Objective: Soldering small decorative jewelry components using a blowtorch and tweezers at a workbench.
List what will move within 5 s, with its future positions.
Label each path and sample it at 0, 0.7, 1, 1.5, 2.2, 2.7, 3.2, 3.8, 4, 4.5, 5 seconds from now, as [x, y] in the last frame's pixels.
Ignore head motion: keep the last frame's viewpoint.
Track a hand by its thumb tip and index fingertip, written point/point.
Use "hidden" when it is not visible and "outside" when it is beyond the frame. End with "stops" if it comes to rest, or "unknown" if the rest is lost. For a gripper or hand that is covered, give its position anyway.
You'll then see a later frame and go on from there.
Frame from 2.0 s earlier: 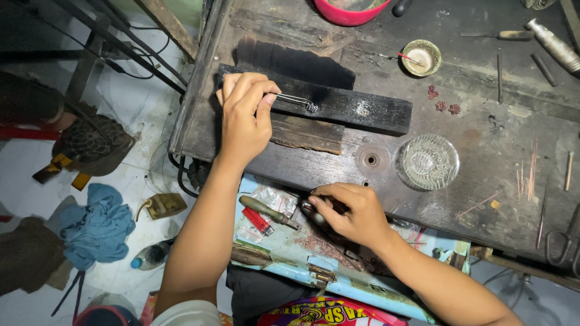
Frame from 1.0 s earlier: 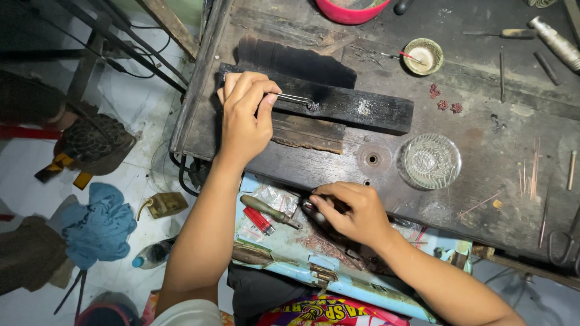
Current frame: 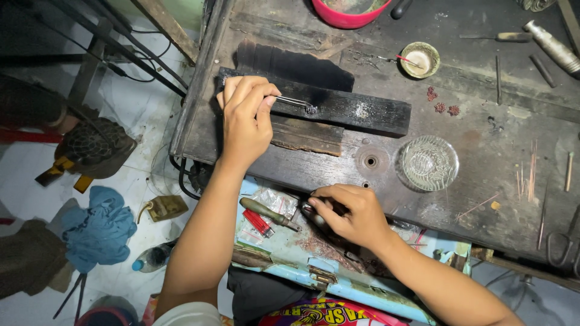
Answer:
metal tweezers: [287, 100] [287, 99] [287, 100] [289, 99] [284, 89] [327, 128] [360, 182] [369, 182] stops
ribbed glass dish: [427, 164] [427, 164] [427, 164] [427, 164] [427, 164] [427, 164] [422, 165] [406, 170] stops
left hand: [270, 95]/[278, 99] [271, 96]/[278, 100] [272, 96]/[279, 100] [272, 91]/[279, 96] [267, 88]/[275, 88] [321, 132]/[321, 131] [366, 182]/[362, 181] [371, 186]/[369, 183] stops
right hand: [311, 200]/[312, 197] [310, 200]/[312, 197] [311, 201]/[312, 197] [311, 200]/[313, 197] [312, 202]/[312, 198] [431, 159]/[434, 151] [443, 152]/[439, 141] [424, 161]/[420, 149] stops

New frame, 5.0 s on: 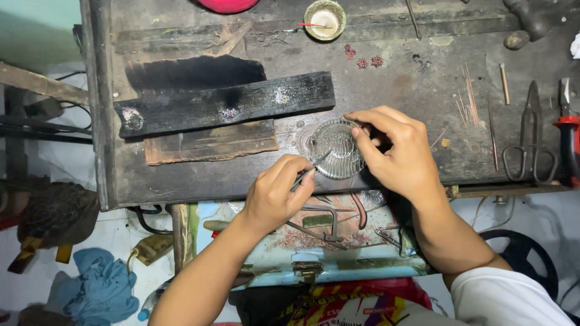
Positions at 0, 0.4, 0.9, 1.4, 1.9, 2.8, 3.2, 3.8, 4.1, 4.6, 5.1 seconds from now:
metal tweezers: [311, 169] [308, 170] [301, 170] [305, 173] [309, 172] [309, 174] [309, 174] [299, 175] [222, 215] [213, 215] [244, 203]
left hand: [312, 172]/[312, 169] [311, 173]/[311, 169] [304, 167]/[304, 166] [309, 171]/[308, 170] [310, 172]/[310, 171] [312, 174]/[311, 172] [311, 174]/[309, 173] [301, 174]/[299, 175] [226, 209]/[225, 210] [214, 217]/[214, 216] [244, 206]/[252, 208]
right hand: [358, 129]/[349, 119] [357, 130]/[349, 119] [357, 130]/[350, 120] [357, 129]/[350, 120] [359, 130]/[350, 121] [359, 132]/[353, 122] [360, 133]/[353, 122] [362, 131]/[355, 120] [367, 123]/[356, 115] [365, 120]/[358, 112] [363, 120]/[357, 112]

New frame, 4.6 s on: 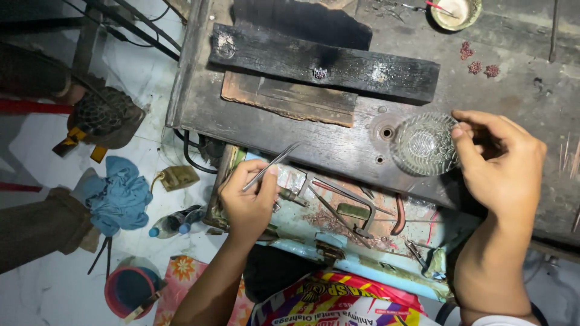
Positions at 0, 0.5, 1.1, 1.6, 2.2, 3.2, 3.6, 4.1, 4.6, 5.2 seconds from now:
metal tweezers: [270, 166] [299, 166] [305, 162] [308, 166] [288, 125] [262, 107] [255, 103] [251, 95] [262, 113] [281, 129]
left hand: [271, 169]/[270, 168] [299, 169]/[305, 174] [304, 163]/[310, 173] [309, 168]/[313, 179] [286, 129]/[286, 122] [260, 107]/[259, 100] [256, 103]/[253, 95] [266, 98]/[256, 93] [284, 121]/[284, 121] [288, 131]/[291, 132]
right hand: [461, 127]/[456, 116] [459, 126]/[455, 115] [459, 125]/[455, 115] [461, 125]/[456, 114] [476, 120]/[482, 103] unknown

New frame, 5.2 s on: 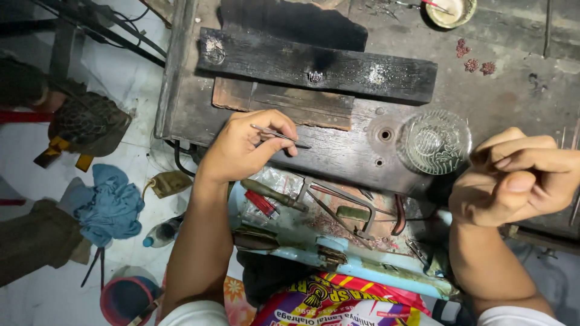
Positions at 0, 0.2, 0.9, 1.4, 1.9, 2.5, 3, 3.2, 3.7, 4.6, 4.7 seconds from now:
metal tweezers: [279, 136] [279, 136] [277, 137] [278, 136] [256, 113] [266, 85] [271, 86] stops
left hand: [287, 138]/[290, 139] [288, 137]/[291, 140] [284, 138]/[292, 141] [283, 139]/[292, 141] [278, 112]/[276, 115] [278, 71]/[278, 76] [279, 72]/[283, 75] stops
right hand: [526, 177]/[513, 173] [529, 175]/[516, 172] [521, 168]/[515, 167] [522, 172]/[517, 165] [533, 166]/[524, 160] [518, 162]/[510, 160] [513, 158]/[508, 158] stops

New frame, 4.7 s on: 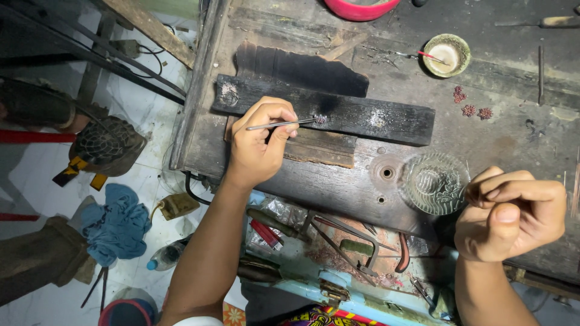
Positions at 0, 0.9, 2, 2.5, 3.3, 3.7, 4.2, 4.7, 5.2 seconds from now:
metal tweezers: [281, 124] [328, 188] [316, 190] stops
ribbed glass dish: [434, 183] [433, 181] [481, 171] stops
light blue drawer: [341, 265] [341, 265] [339, 252] [335, 233] [344, 228] stops
blowtorch: hidden hidden hidden hidden [78, 126] [327, 205] [361, 230] [356, 226] [346, 235]
red lighter: [266, 235] [266, 235] [266, 235] [266, 235] [266, 235] [276, 229] [286, 224] [299, 215] [332, 201]
left hand: [289, 118]/[291, 121] [333, 199]/[330, 197] [352, 309]/[345, 297] [220, 202]/[227, 200] [128, 173]/[133, 168] [282, 267]/[295, 261] [296, 241]/[284, 214] [292, 221]/[306, 204] [323, 182]/[334, 214]
right hand: [510, 207]/[503, 202] [412, 212]/[453, 154] [387, 282]/[396, 245] [329, 291]/[343, 282] [341, 283]/[344, 278] [312, 273]/[300, 233] [356, 283]/[346, 259] [345, 288]/[364, 253] [332, 296]/[356, 259]

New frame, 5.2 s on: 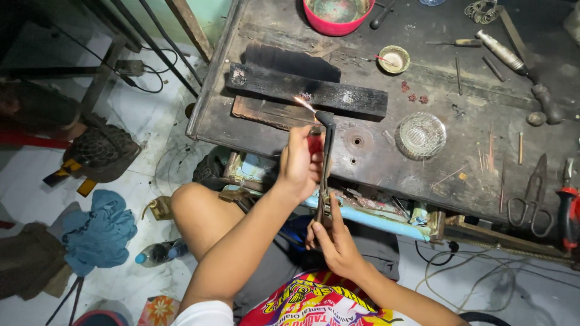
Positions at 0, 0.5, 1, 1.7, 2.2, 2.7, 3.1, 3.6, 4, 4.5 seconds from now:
metal tweezers: [302, 151] [302, 151] [302, 151] [340, 171] [351, 102] [338, 110] [335, 111] stops
blowtorch: [325, 177] [313, 168] [275, 154] [280, 158] stops
red lighter: [314, 144] [281, 179] [268, 161] stops
left hand: [309, 129]/[316, 151] [289, 177]/[278, 177] [277, 186]/[271, 170] [278, 186]/[275, 180] stops
right hand: [316, 228]/[333, 193] [306, 219]/[319, 183] [292, 205]/[291, 170] [323, 184]/[325, 176] [358, 114]/[361, 110] [344, 116]/[348, 116] [341, 117]/[343, 119] [339, 117]/[342, 118] stops

